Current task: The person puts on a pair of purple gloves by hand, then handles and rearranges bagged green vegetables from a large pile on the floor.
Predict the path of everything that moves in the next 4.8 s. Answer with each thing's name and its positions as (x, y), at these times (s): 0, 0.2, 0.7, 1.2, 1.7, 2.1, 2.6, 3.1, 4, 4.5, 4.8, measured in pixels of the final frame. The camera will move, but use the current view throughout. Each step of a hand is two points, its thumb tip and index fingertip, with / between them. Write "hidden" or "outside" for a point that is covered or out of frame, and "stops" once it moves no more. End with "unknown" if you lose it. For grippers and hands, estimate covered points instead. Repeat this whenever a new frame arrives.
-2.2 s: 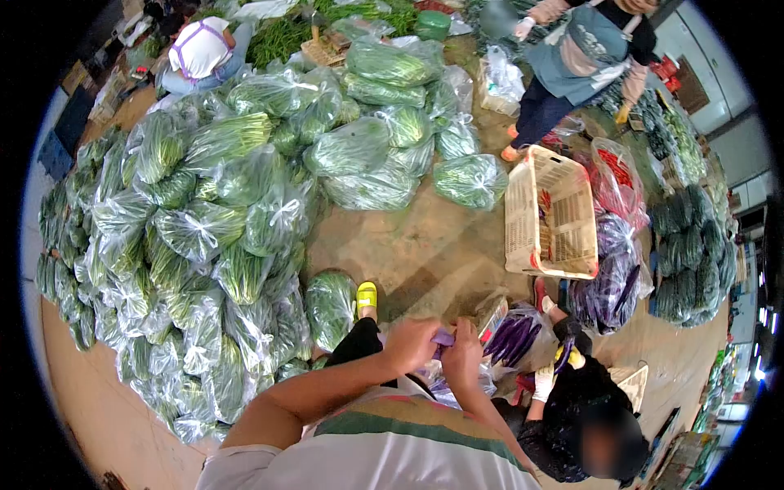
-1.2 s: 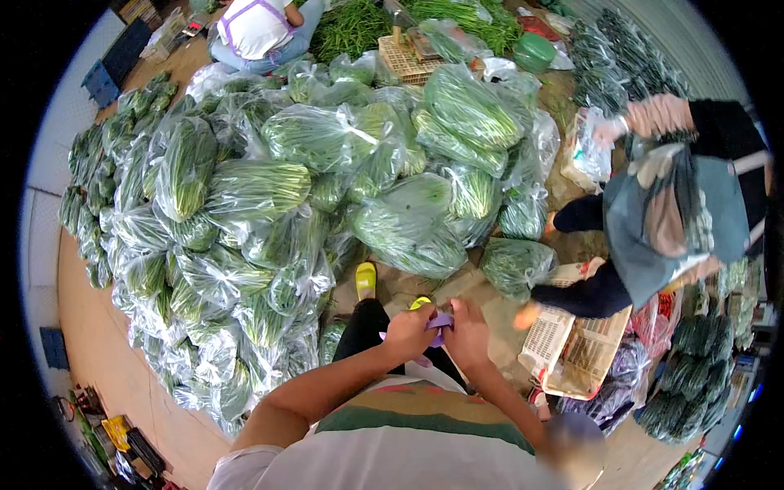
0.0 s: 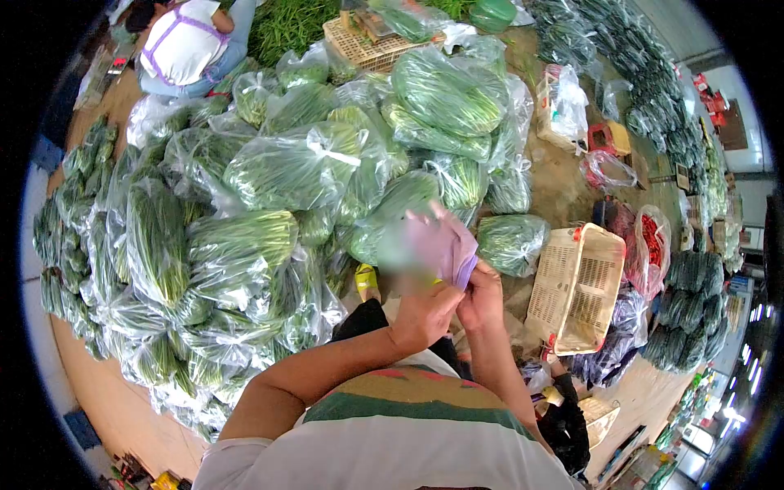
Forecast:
left hand: (456, 303)/(456, 297) (490, 290)/(491, 281) (532, 283)/(515, 285) (534, 309)/(521, 307) (542, 309)/(529, 307) (582, 260)/(576, 259) (590, 214)/(590, 215) (459, 365)/(480, 343) (500, 422)/(495, 412) (527, 416)/(533, 405) (512, 420)/(520, 412)
right hand: (463, 266)/(456, 250) (487, 256)/(479, 253) (524, 221)/(515, 209) (555, 194)/(516, 170) (579, 168)/(538, 133) (582, 130)/(541, 109) (534, 161)/(535, 135) (522, 342)/(502, 323) (522, 394)/(510, 395) (559, 390)/(550, 393) (545, 389)/(536, 391)

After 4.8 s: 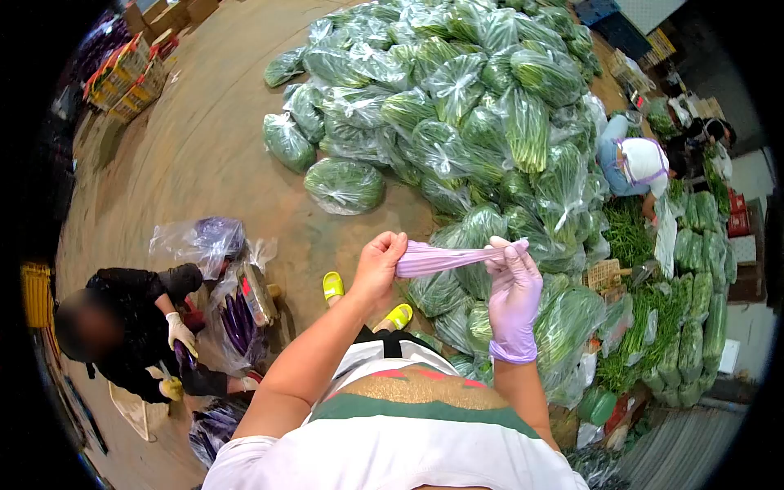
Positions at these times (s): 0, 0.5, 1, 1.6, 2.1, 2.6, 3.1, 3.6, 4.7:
left hand: (402, 233)/(405, 247) (420, 266)/(403, 232) (396, 258)/(414, 264) (408, 290)/(392, 274) (400, 278)/(392, 277) (365, 393)/(359, 389) outside unknown
right hand: (512, 249)/(507, 241) (498, 233)/(489, 225) (414, 311)/(430, 258) (424, 282)/(436, 282) (424, 286)/(439, 285) (419, 349)/(441, 344) outside unknown

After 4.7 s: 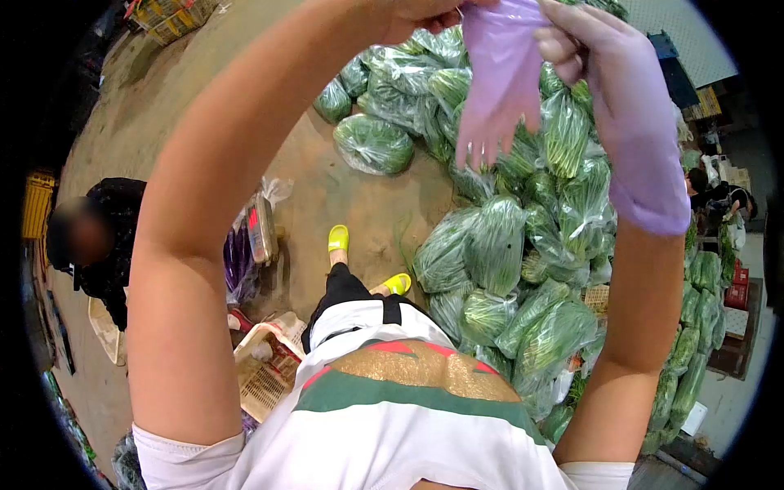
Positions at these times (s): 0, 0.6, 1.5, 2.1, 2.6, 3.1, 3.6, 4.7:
left hand: (499, 3)/(488, 9) (431, 73)/(419, 66) (389, 147)/(397, 152) (380, 172)/(375, 159) (396, 196)/(410, 178) (433, 146)/(443, 139) (435, 56)/(457, 54) (407, 74)/(401, 69)
right hand: (560, 5)/(548, 25) (439, 88)/(455, 103) (424, 149)/(412, 161) (397, 169)/(399, 170) (407, 172)/(403, 183) (404, 193)/(406, 195) (399, 198)/(410, 182) (406, 143)/(422, 123)

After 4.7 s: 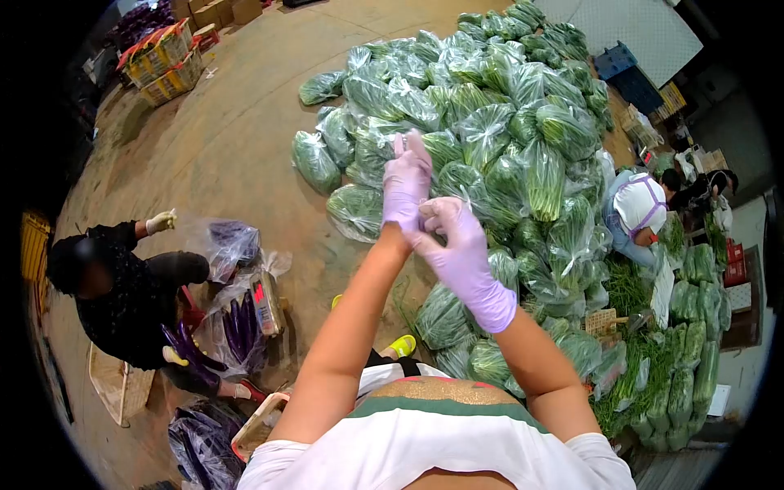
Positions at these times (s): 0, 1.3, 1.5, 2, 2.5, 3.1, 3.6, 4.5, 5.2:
left hand: (405, 159)/(399, 154) (437, 194)/(442, 188) (441, 205)/(464, 182) (401, 170)/(405, 152) (393, 171)/(406, 165) (379, 129)/(404, 119) (392, 136)/(404, 122) (441, 181)/(439, 153) (412, 149)/(446, 161)
right hand: (417, 230)/(429, 212) (469, 183)/(457, 186) (462, 191)/(466, 186) (409, 251)/(413, 228) (414, 219)/(415, 211) (377, 233)/(377, 224) (373, 235)/(371, 224) (460, 165)/(453, 173) (408, 219)/(412, 206)

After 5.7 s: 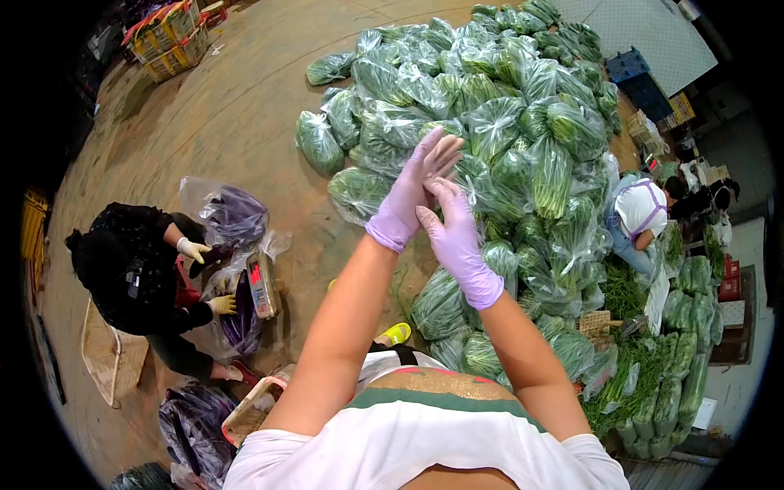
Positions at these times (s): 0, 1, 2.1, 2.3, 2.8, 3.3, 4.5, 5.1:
left hand: (423, 140)/(451, 135) (464, 183)/(473, 163) (427, 232)/(422, 222) (436, 247)/(424, 233) (459, 231)/(459, 207) (444, 190)/(464, 185) (463, 189)/(466, 183) (469, 199)/(464, 164)
right hand: (423, 206)/(428, 195) (493, 171)/(468, 178) (435, 239)/(437, 237) (432, 240)/(433, 239) (412, 266)/(406, 255) (440, 228)/(446, 218) (440, 229)/(451, 232) (420, 260)/(432, 258)

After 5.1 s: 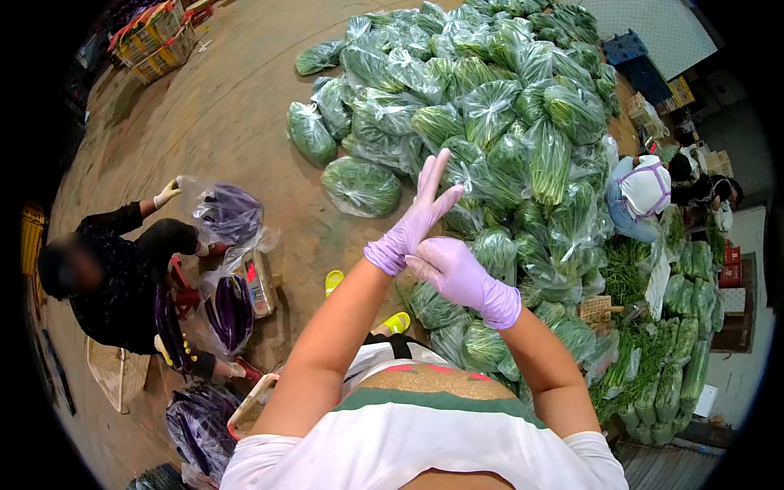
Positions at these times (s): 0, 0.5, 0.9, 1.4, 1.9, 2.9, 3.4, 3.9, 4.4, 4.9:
clear plastic bag of green vegetables: (360, 186) (360, 186) (360, 186) (360, 186) (360, 186) (360, 186) (360, 186) (360, 186) (360, 186) (344, 177)
right hand: (408, 265)/(421, 261) (435, 224)/(433, 227) (418, 245)/(420, 262) (419, 231)/(429, 213) (402, 226)/(407, 214) (412, 265)/(409, 249) (379, 287)/(384, 280) (343, 218)/(341, 215) (370, 184)/(383, 167) (363, 187)/(367, 189)

